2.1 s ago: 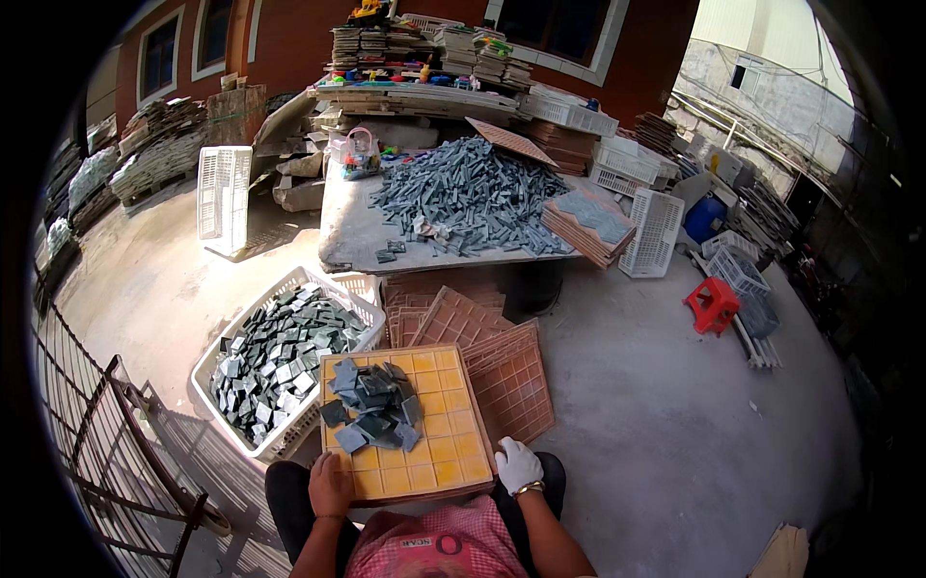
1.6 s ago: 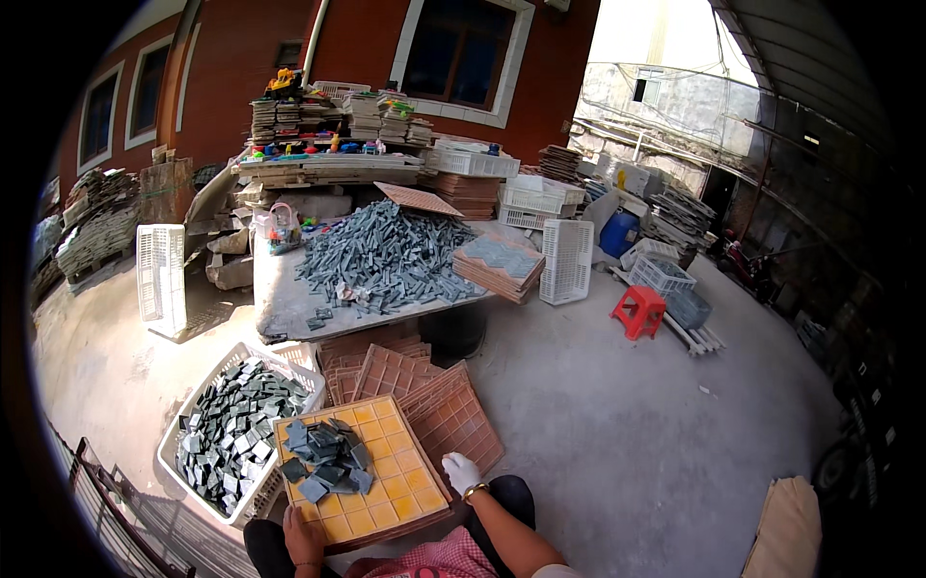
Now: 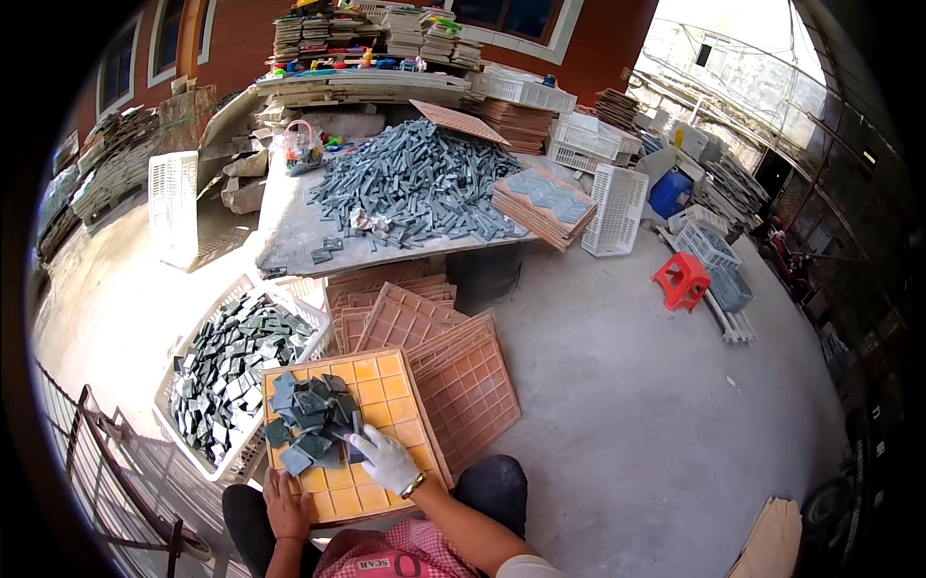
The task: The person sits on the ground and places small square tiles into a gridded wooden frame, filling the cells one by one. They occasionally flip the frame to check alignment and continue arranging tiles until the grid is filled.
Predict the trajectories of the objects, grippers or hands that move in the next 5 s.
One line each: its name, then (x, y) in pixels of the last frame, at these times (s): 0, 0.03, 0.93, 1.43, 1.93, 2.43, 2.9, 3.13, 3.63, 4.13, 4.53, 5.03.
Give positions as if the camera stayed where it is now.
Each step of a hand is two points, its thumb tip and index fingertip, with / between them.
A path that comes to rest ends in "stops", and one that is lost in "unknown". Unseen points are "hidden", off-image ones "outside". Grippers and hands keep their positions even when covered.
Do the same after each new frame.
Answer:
green square tile: hidden hidden (377, 433) (377, 433) (377, 433) (377, 433) (377, 433) (375, 433) (434, 482) (414, 487) stops
left hand: (303, 499)/(283, 474) (305, 499)/(284, 474) (318, 496)/(295, 474) stops
right hand: (362, 460)/(348, 434) (365, 459)/(352, 434) (424, 488)/(414, 463) (420, 502)/(413, 475) (416, 498)/(419, 481) (413, 507)/(412, 479) (410, 503)/(409, 480) (382, 449)/(392, 423) (451, 489)/(441, 464) (417, 483)/(415, 461) (355, 422)/(362, 390) (387, 481)/(380, 449)

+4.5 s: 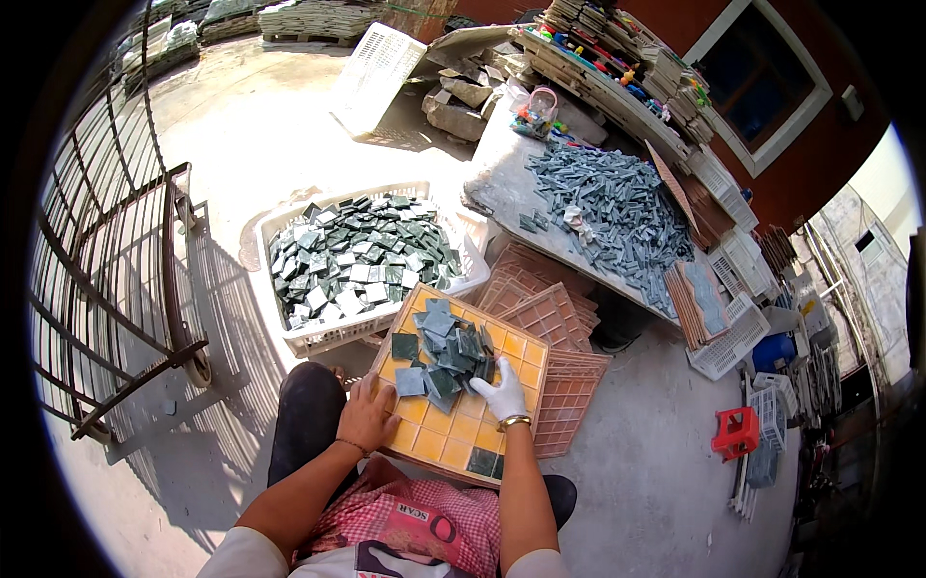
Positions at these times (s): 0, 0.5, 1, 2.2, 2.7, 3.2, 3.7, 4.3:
green square tile: hidden (470, 428) (434, 456) (452, 448) stops
green square tile: hidden hidden (426, 458) (398, 430) (408, 449) (432, 436) (425, 445) (425, 445)
green square tile: hidden hidden hidden hidden hidden hidden (440, 383) (417, 424)
left hand: (396, 419)/(391, 388) (394, 419)/(388, 389) (420, 441)/(438, 445) (395, 417)/(409, 422) (396, 421)/(422, 432) (374, 404)/(391, 412) (391, 412)/(399, 418) (368, 399)/(376, 401)
right hand: (472, 378)/(495, 355) (464, 442)/(479, 413) (425, 470)/(440, 440) (445, 457)/(463, 441) (411, 464)/(418, 429) (439, 434)/(442, 427) (430, 430)/(443, 412) (413, 439)/(428, 411)

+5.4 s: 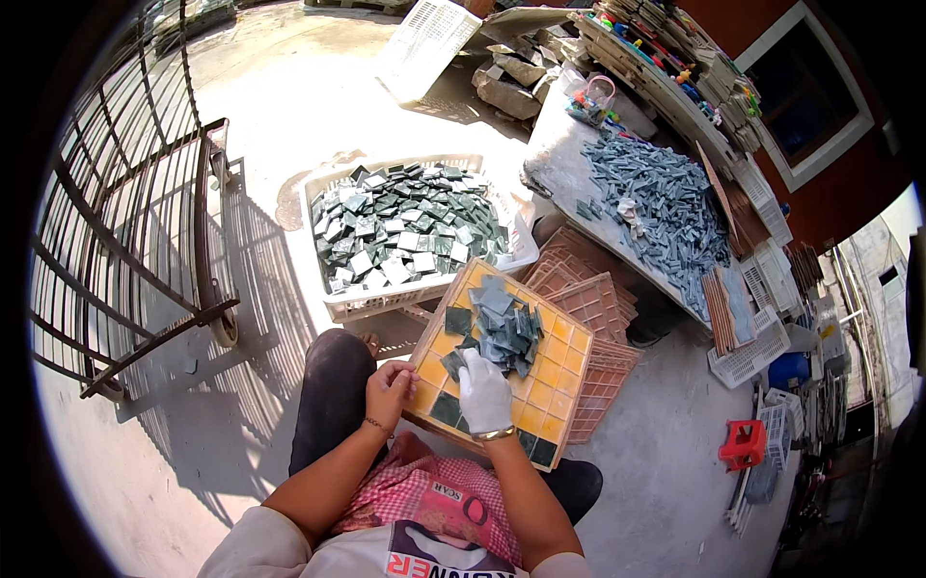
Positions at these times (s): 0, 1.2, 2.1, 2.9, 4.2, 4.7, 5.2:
green square tile: (454, 363) (422, 394) (422, 394) (422, 394) (422, 394) (422, 394) hidden
green square tile: hidden (452, 362) (434, 367) stops
green square tile: hidden hidden hidden hidden (449, 416) (488, 418) (504, 406)
left hand: (407, 370)/(413, 368) (398, 381)/(405, 373) (401, 380)/(403, 370) (399, 381)/(402, 370) (429, 393)/(451, 392) (430, 401)/(447, 406) (420, 385)/(436, 388)
right hand: (460, 371)/(465, 355) (448, 374)/(454, 348) (447, 375)/(452, 366) (492, 386)/(506, 377) (435, 440)/(442, 425) (482, 430)/(500, 406) (504, 413)/(512, 391)

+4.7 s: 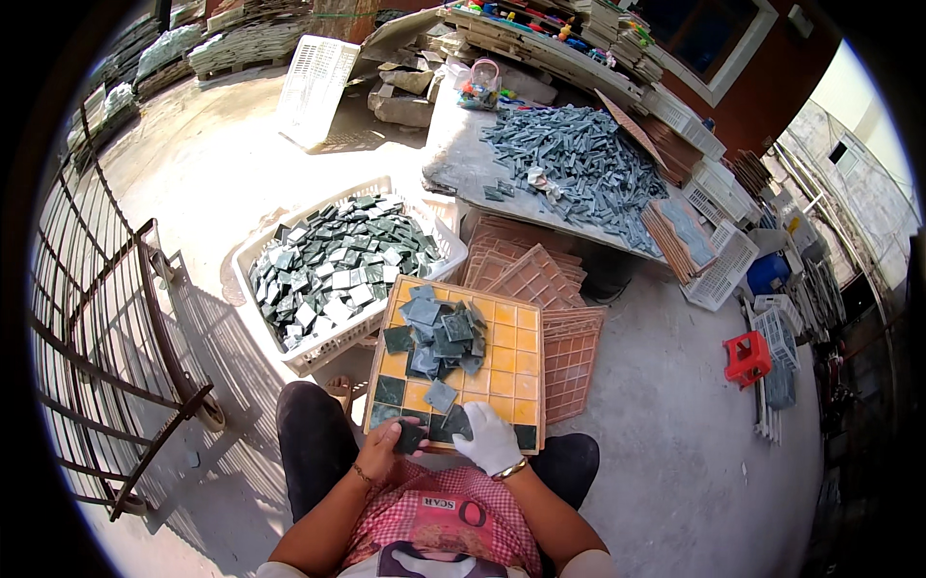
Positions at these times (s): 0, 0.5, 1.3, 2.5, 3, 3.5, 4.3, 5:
green square tile: (457, 422) (472, 405) hidden (474, 405) stops
green square tile: (408, 438) (398, 426) (385, 415) (394, 418) (414, 402) (415, 394) stops
left hand: (397, 422)/(417, 422) (382, 410)/(401, 408) (366, 403)/(391, 396) (376, 405)/(406, 399) (374, 403)/(384, 397) (402, 425)/(399, 403) (405, 434)/(402, 404) (402, 436)/(400, 407)
right hand: (458, 434)/(467, 407) (476, 412)/(476, 389) (460, 388)/(458, 380) (405, 439)/(410, 401) (424, 417)/(427, 390) (424, 406)/(436, 395) (442, 340)/(466, 322) (499, 385)/(515, 370)

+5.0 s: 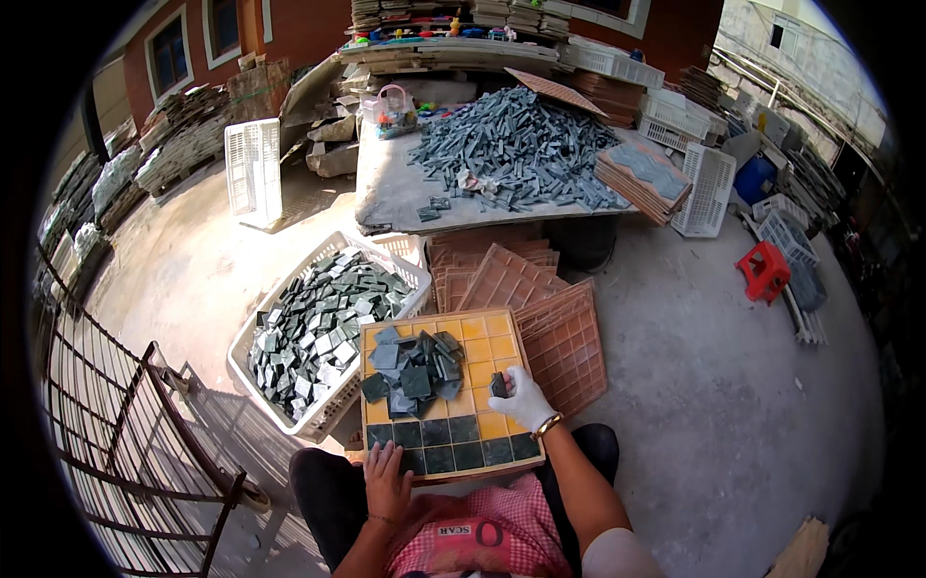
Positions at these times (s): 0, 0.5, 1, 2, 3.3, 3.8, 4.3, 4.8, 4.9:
green square tile: (499, 384) (490, 422) stops
green square tile: (498, 389) (486, 383) (486, 383) (504, 397) hidden (521, 422) stops
green square tile: hidden hidden hidden hidden (470, 379) (525, 389) (513, 394) (520, 394) (521, 393)
left hand: (411, 475)/(400, 449) (427, 476)/(430, 461) (428, 469)/(433, 461) (433, 470)/(437, 461) (446, 469)/(448, 460) (439, 466)/(442, 459) (437, 467)/(441, 460) (443, 468)/(446, 460) (446, 469)/(448, 461)
right hand: (487, 401)/(502, 380) (490, 412)/(485, 406) (502, 442)/(505, 433) (507, 410)/(508, 383) (472, 394)/(474, 369) (529, 382)/(527, 372) (502, 393)/(503, 375) (479, 368)/(479, 345) (496, 361)/(492, 340)

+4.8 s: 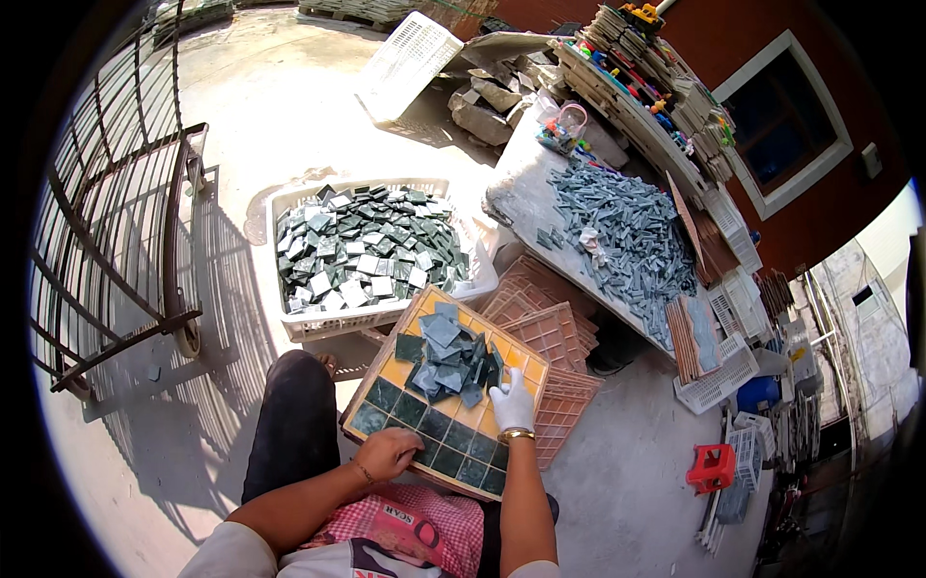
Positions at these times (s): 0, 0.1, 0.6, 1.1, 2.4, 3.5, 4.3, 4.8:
green square tile: (493, 374) (502, 389) (493, 418) hidden hidden hidden (492, 421) (492, 421)
green square tile: hidden hidden hidden hidden hidden hidden (479, 432) (511, 413)
left hand: (410, 451)/(418, 447) (412, 454)/(420, 449) (410, 448)/(417, 446) (406, 447)/(413, 445) (441, 406)/(465, 369) (397, 382)/(421, 352) (392, 369)/(402, 346) (321, 355)/(328, 339)
right hand: (496, 391)/(508, 372) (514, 395)/(523, 377) (495, 420)/(500, 409) (464, 403)/(481, 388) (467, 409)/(474, 397) (477, 409)/(484, 402) (476, 448)/(487, 433) (504, 424)/(521, 405)

